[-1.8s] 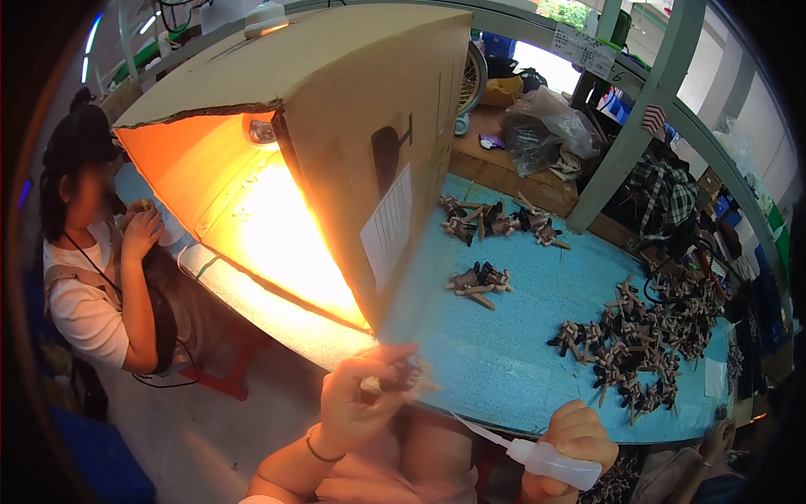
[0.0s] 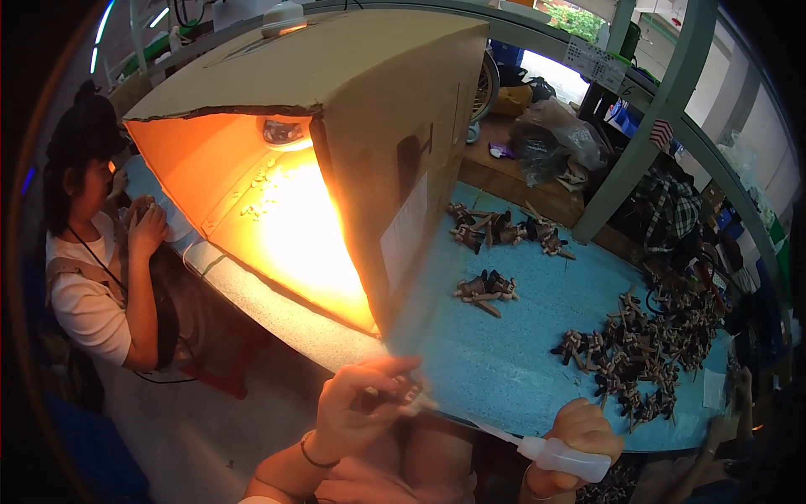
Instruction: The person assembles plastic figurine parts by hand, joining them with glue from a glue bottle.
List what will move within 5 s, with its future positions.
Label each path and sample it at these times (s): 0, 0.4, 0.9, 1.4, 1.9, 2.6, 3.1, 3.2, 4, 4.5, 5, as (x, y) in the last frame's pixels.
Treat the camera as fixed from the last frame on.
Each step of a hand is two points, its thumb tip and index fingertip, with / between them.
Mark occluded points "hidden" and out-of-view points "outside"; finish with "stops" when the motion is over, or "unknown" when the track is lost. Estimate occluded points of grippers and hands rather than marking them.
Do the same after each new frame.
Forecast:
translucent glue bottle with long nozzle: (567, 459) (556, 459) (575, 413) (546, 297) hidden hidden hidden hidden (538, 288) stops
plastic figurine with sword: (403, 391) (408, 391) (395, 380) (342, 386) (267, 370) (282, 378) (288, 369) (317, 378) (439, 420) (436, 419) (430, 398)
small ring-shaped plastic part: hidden hidden hidden hidden hidden hidden (331, 362) (367, 370) (445, 399) (441, 399) (436, 385)
left hand: (414, 416)/(389, 383) (418, 415)/(391, 384) (399, 397)/(374, 375) (349, 390)/(342, 370) (278, 387)/(263, 362) (289, 398)/(272, 373) (291, 391)/(287, 366) (314, 399)/(315, 373) (422, 433)/(443, 407) (418, 431)/(439, 409) (424, 413)/(419, 385)
right hand: (554, 486)/(577, 435) (536, 491)/(568, 438) (571, 426)/(580, 396) (544, 291)/(551, 283) (338, 343)/(345, 331) (366, 266)/(372, 266) (346, 359)/(340, 352) (375, 375)/(371, 365) (465, 401)/(463, 394) (463, 398)/(458, 397) (450, 409)/(453, 397)

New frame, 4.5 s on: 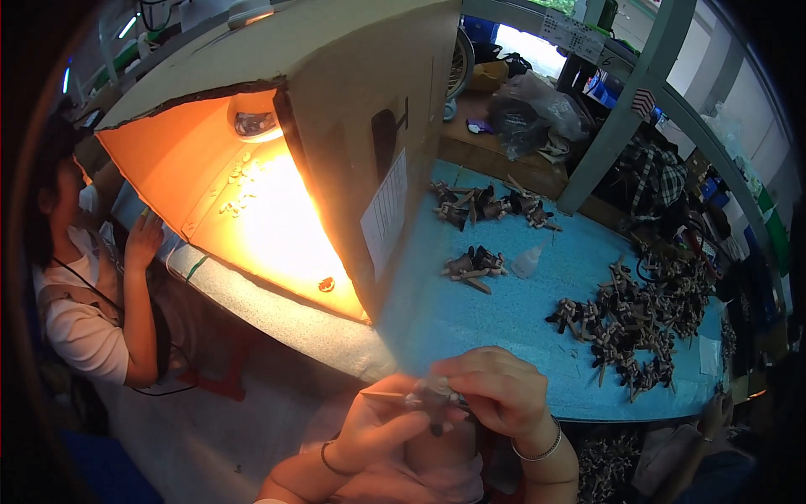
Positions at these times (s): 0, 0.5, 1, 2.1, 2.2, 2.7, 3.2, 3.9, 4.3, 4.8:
plastic figurine with sword: (435, 403) (427, 383) (426, 373) (478, 398) (476, 396) (476, 377) (485, 372) (522, 380) (570, 342) hidden
small ring-shaped plastic part: (437, 382) (431, 368) (429, 357) (468, 374) (467, 372) hidden hidden hidden hidden hidden
left hand: (417, 417)/(436, 392) (422, 397)/(413, 370) (421, 383)/(414, 362) (445, 385)/(456, 370) (441, 386)/(453, 370) (447, 390)/(456, 348) (468, 408)/(457, 334) (501, 397)/(516, 357) (458, 284)/(464, 262) (455, 326)/(467, 315)
right hand: (460, 380)/(454, 379) (447, 391)/(449, 380) (448, 382)/(450, 366) (468, 434)/(473, 367) (467, 434)/(471, 367) (466, 411)/(468, 351) (474, 401)/(472, 344) (508, 404)/(521, 359) (552, 358)/(581, 327) (513, 268)/(530, 253)

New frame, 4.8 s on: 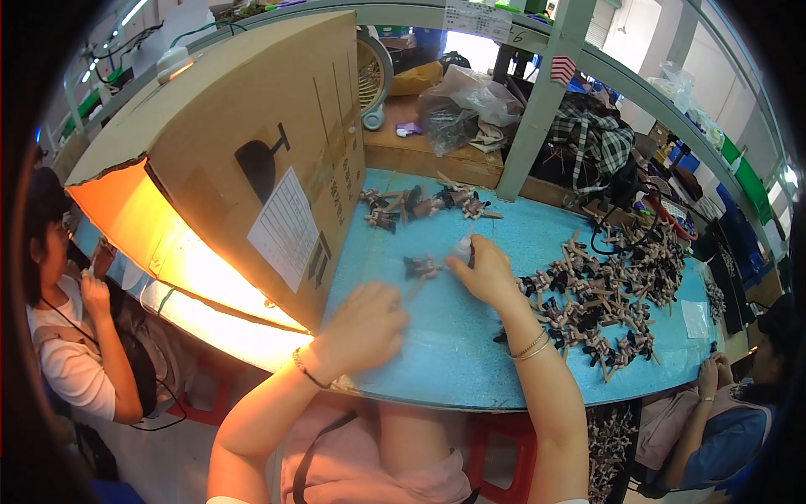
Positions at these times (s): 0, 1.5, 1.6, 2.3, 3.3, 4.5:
translucent glue bottle with long nozzle: (465, 251) (514, 342) (519, 348) (493, 434) (490, 439) (486, 441)
plastic figurine with sword: hidden (361, 349) (362, 353) (366, 368) (366, 370) (354, 370)
left hand: (390, 327)/(400, 315) (370, 359)/(359, 333) (369, 361)/(356, 339) (372, 373)/(345, 368) (373, 378)/(342, 368) (369, 388)/(339, 369)
right hand: (450, 262)/(468, 245) (518, 352)/(522, 330) (524, 360)/(527, 334) (484, 469)/(523, 415) (487, 479)/(518, 421) (488, 485)/(520, 425)

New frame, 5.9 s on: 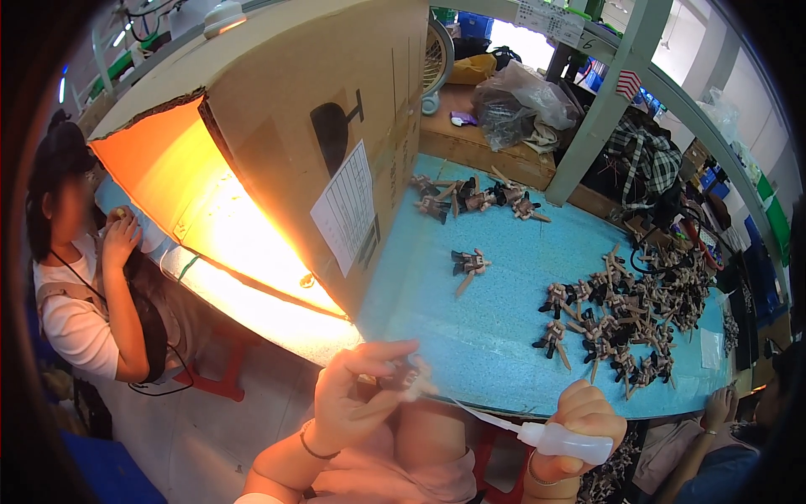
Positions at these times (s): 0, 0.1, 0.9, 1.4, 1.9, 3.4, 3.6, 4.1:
translucent glue bottle with long nozzle: (568, 442) (573, 441) (570, 441) (519, 252) (510, 240) stops
plastic figurine with sword: (405, 377) (406, 377) (403, 376) (367, 377) (285, 353) (421, 392) (431, 393) (433, 396)
small ring-shaped plastic part: (307, 281) (307, 281) (307, 281) (307, 281) (307, 281) (422, 372) (435, 369) (438, 374)
left hand: (413, 398)/(385, 371) (414, 398)/(386, 371) (401, 385)/(389, 369) (372, 385)/(356, 367) (293, 365)/(282, 345) (395, 408)/(410, 375) (404, 408)/(421, 375) (416, 408)/(424, 373)
right hand: (560, 472)/(577, 418) (564, 471)/(579, 417) (561, 471)/(581, 418) (514, 253)/(522, 246) (418, 331)/(431, 318) (440, 376)/(440, 361) (451, 380)/(451, 365) (458, 387)/(456, 371)

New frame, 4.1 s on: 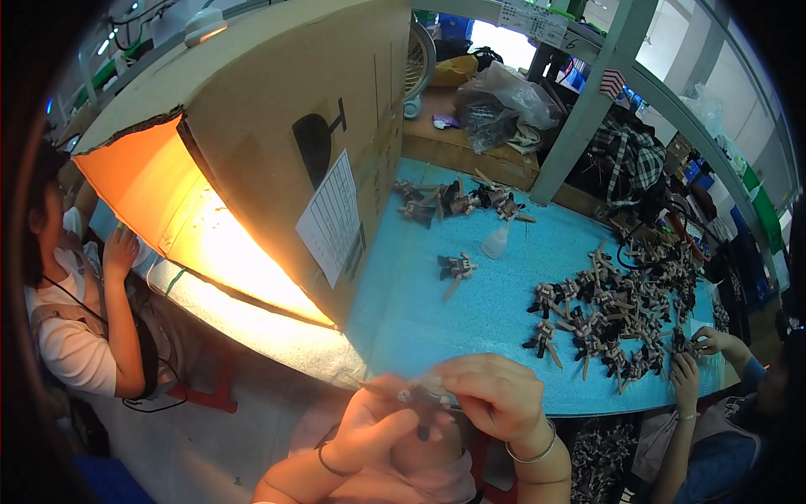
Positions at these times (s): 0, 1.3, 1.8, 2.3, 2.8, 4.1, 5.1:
plastic figurine with sword: (426, 403) (406, 365) (461, 390) (458, 390) (457, 380) (455, 366) (432, 380)
small ring-shaped plastic part: (429, 382) (410, 347) (449, 364) (447, 365) hidden hidden hidden
left hand: (409, 415)/(415, 380) (412, 378)/(403, 360) (421, 384)/(429, 350) (427, 381)/(439, 360) (457, 421)/(428, 347) (444, 439)/(410, 358) (415, 415)/(398, 349)
right hand: (450, 393)/(447, 378) (419, 389)/(421, 358) (447, 431)/(463, 356) (452, 432)/(457, 356) (448, 416)/(453, 349) (430, 430)/(435, 353) (454, 418)/(450, 338)

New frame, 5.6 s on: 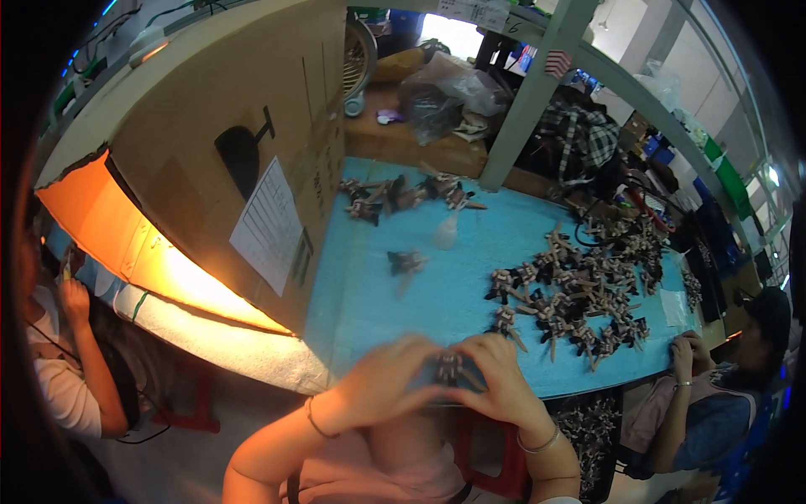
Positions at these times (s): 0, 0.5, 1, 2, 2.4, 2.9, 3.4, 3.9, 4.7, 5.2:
translucent glue bottle with long nozzle: (446, 232) (446, 232) (453, 269) (506, 452) (491, 455) (479, 456) (488, 460) (489, 459) (480, 455) (494, 441)
plastic figurine with sword: (450, 368) (498, 320) hidden hidden hidden hidden hidden hidden hidden hidden
plastic figurine with sword: (407, 263) (396, 289) (383, 321) (347, 384) (345, 383) (344, 383) (340, 384) (338, 385) (333, 383) (330, 388)
left hand: (429, 380)/(433, 347) (408, 278)/(410, 260) (359, 326)/(384, 309) (354, 388)/(323, 384) unknown
right hand: (451, 394)/(457, 352) (454, 283)/(475, 245) (441, 280)/(452, 267) (504, 488)/(537, 424) (480, 489)/(517, 427) (467, 490)/(501, 430) (485, 497)/(516, 431) (491, 495)/(520, 430) (479, 497)/(515, 429) (501, 477)/(524, 410)

